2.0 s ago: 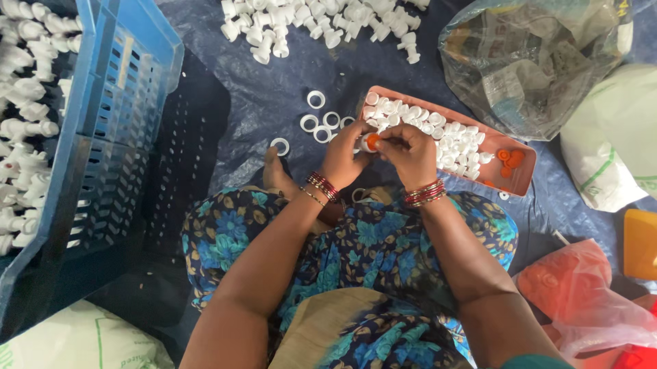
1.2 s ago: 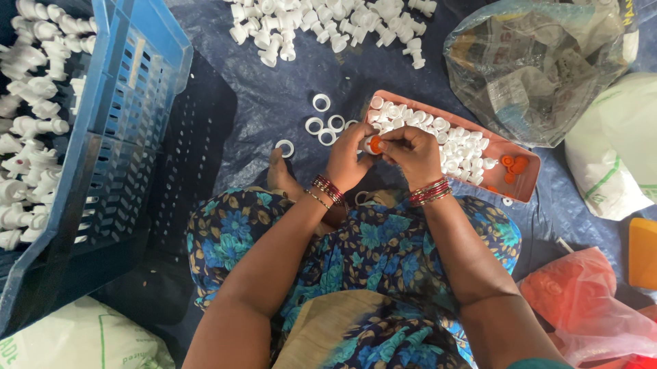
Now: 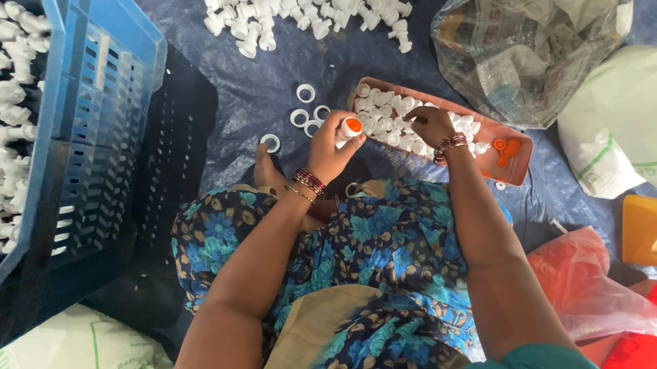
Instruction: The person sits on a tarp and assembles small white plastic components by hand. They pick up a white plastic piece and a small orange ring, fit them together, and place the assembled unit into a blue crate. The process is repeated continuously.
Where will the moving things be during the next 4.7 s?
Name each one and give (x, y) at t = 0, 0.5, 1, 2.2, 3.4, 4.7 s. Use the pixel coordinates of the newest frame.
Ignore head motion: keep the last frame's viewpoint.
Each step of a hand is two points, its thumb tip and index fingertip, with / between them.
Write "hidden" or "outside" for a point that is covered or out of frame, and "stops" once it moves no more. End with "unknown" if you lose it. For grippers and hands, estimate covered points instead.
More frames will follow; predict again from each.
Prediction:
orange rubber washer: (353, 125) (341, 132) (338, 129) hidden hidden hidden
small white plastic cap: hidden (361, 132) (355, 124) (347, 135) (374, 129) (376, 136)
left hand: (365, 136)/(354, 119) (358, 142)/(356, 132) (356, 139)/(347, 127) (354, 143)/(349, 121) (361, 137)/(352, 109) (364, 145)/(357, 127)
right hand: (414, 125)/(407, 119) (373, 132)/(366, 124) (366, 129)/(368, 121) (360, 136)/(360, 130) (382, 144)/(375, 117) (371, 148)/(369, 113)

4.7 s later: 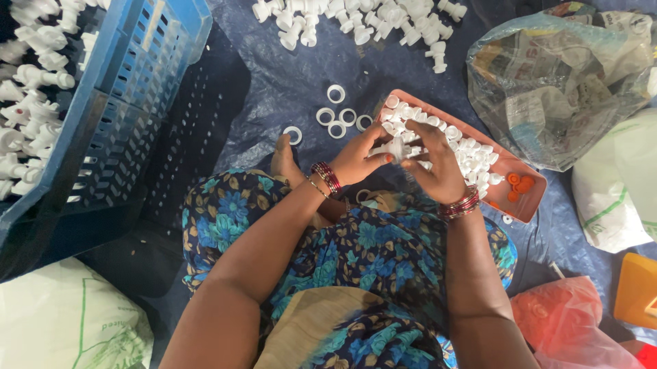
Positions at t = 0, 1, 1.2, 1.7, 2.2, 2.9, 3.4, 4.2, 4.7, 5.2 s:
white plastic tap body: (386, 151) (390, 150) (400, 137) outside hidden hidden hidden hidden hidden hidden
white plastic tap body: hidden hidden hidden hidden hidden (387, 129) (399, 130) (408, 137) (393, 140) (392, 140)
orange rubber washer: hidden hidden hidden hidden hidden hidden hidden (427, 130) (408, 134) (406, 138)
left hand: (393, 157)/(390, 138) (395, 158)/(392, 138) (395, 158)/(398, 144) (360, 96)/(339, 85) (348, 100)/(329, 91) (385, 125)/(383, 126) (392, 127)/(402, 118) (405, 144)/(406, 126) (403, 154)/(406, 133) (402, 155)/(402, 131)
right hand: (403, 161)/(408, 127) (401, 135)/(403, 123) (411, 131)/(411, 123) (433, 30)/outside (343, 42)/(352, 10) (445, 116)/(443, 97) (521, 175)/(533, 174) (433, 133)/(438, 126) (423, 150)/(414, 140) (422, 151)/(408, 140)

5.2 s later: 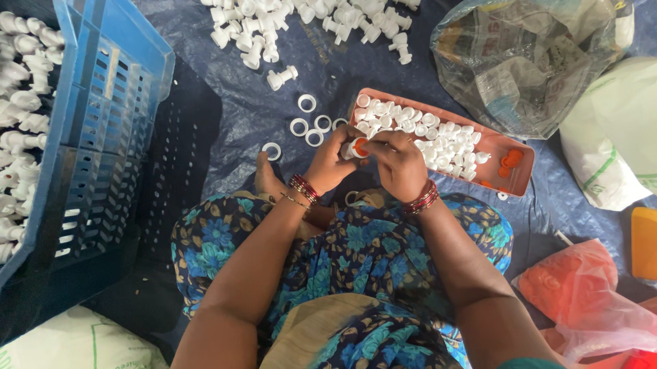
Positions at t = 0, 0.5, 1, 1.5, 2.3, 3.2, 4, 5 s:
white plastic tap body: (353, 150) (345, 138) (344, 140) (341, 140) (342, 139) (350, 136) (351, 149) (356, 162)
orange rubber washer: (361, 147) (350, 132) (351, 134) (342, 133) hidden hidden hidden hidden
small white plastic cap: hidden hidden (388, 113) (352, 135) (355, 137) (363, 131) (374, 147) hidden
white plastic ring: (322, 123) (322, 123) (322, 123) (322, 123) (322, 123) (375, 129) (362, 146) hidden
left hand: (367, 162)/(361, 139) (359, 144)/(348, 123) (359, 147)/(348, 127) (353, 149)/(343, 129) (356, 147)/(345, 122) (355, 140)/(344, 121) (360, 155)/(351, 137) (360, 160)/(360, 156)
right hand: (380, 156)/(363, 149) (395, 121)/(395, 113) (384, 122)/(383, 106) (360, 142)/(362, 131) (359, 143)/(360, 129) (377, 142)/(369, 116) (365, 157)/(364, 119) (363, 157)/(363, 121)

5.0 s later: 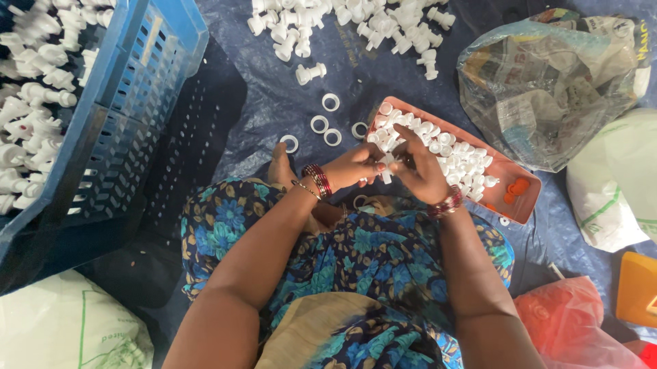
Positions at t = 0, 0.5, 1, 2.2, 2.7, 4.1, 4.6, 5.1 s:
white plastic tap body: (382, 168) (380, 176) (377, 116) hidden hidden hidden hidden hidden
white plastic tap body: (311, 73) (311, 73) (311, 73) (375, 153) (389, 153) (389, 144) (381, 136) (379, 137)
orange rubber washer: hidden hidden hidden hidden (511, 188) (386, 140) (380, 134) (379, 134)
left hand: (385, 167)/(384, 163) (383, 178)/(382, 162) (370, 139)/(352, 113) (383, 140)/(376, 144) (399, 162)/(386, 139) (403, 158)/(389, 131) (389, 146)/(381, 125) (387, 145)/(380, 124)
right hand: (391, 164)/(396, 129) (390, 159)/(383, 149) (391, 96)/(395, 81) (522, 210)/(540, 203) (514, 183)/(513, 183) (436, 140)/(430, 127) (398, 112)/(406, 109) (402, 115)/(405, 103)

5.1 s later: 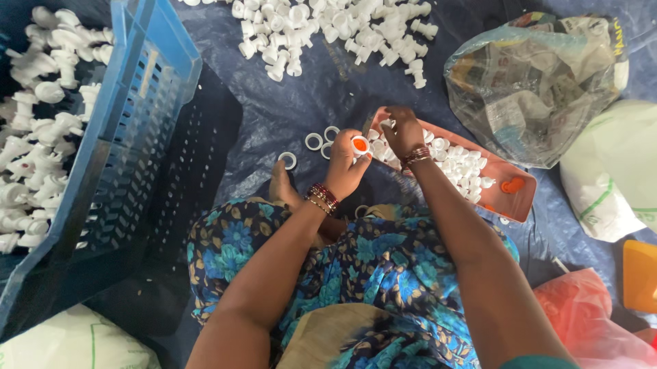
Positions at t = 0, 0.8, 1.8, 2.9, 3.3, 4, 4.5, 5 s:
white plastic tap body: (359, 148) (367, 157) (345, 133) (372, 162) (377, 157) (379, 169) (372, 147) (8, 43)
small white plastic cap: (388, 123) (375, 154) (354, 124) (390, 154) hidden hidden hidden hidden
white plastic ring: (332, 133) (332, 133) hidden (382, 160) hidden hidden hidden hidden
left hand: (369, 155)/(360, 135) (375, 167)/(372, 143) (353, 133)/(349, 119) (376, 170)/(371, 149) (376, 171)/(376, 145) (378, 183)/(377, 168) (367, 155)/(366, 124) (338, 131)/(308, 124)
right hand: (383, 124)/(385, 112) (384, 152)/(387, 145) (361, 126)/(357, 113) (384, 169)/(387, 130) (388, 161)/(388, 126) (388, 152)/(387, 142) (377, 140)/(373, 135) (240, 22)/outside

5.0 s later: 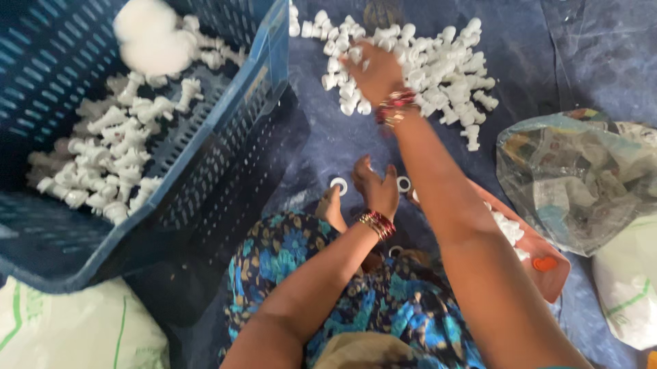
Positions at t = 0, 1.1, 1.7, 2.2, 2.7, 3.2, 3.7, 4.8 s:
white plastic tap body: hidden (409, 200) (412, 196) (414, 198) (431, 206) stops
orange rubber washer: hidden hidden hidden (544, 259) (508, 218) (434, 205) stops
left hand: (392, 169)/(366, 156) (420, 209)/(416, 194) (422, 207)/(419, 191) (424, 208)/(421, 192) (433, 217)/(439, 198) (425, 208)/(440, 189) (423, 212)/(439, 193) (438, 214)/(436, 194)
right hand: (339, 60)/(353, 41) (538, 273)/(545, 266) (520, 257)/(524, 254) (514, 269)/(526, 274) (512, 225)/(516, 216) (443, 207)/(445, 202) (443, 207)/(445, 200) (520, 253)/(524, 257)

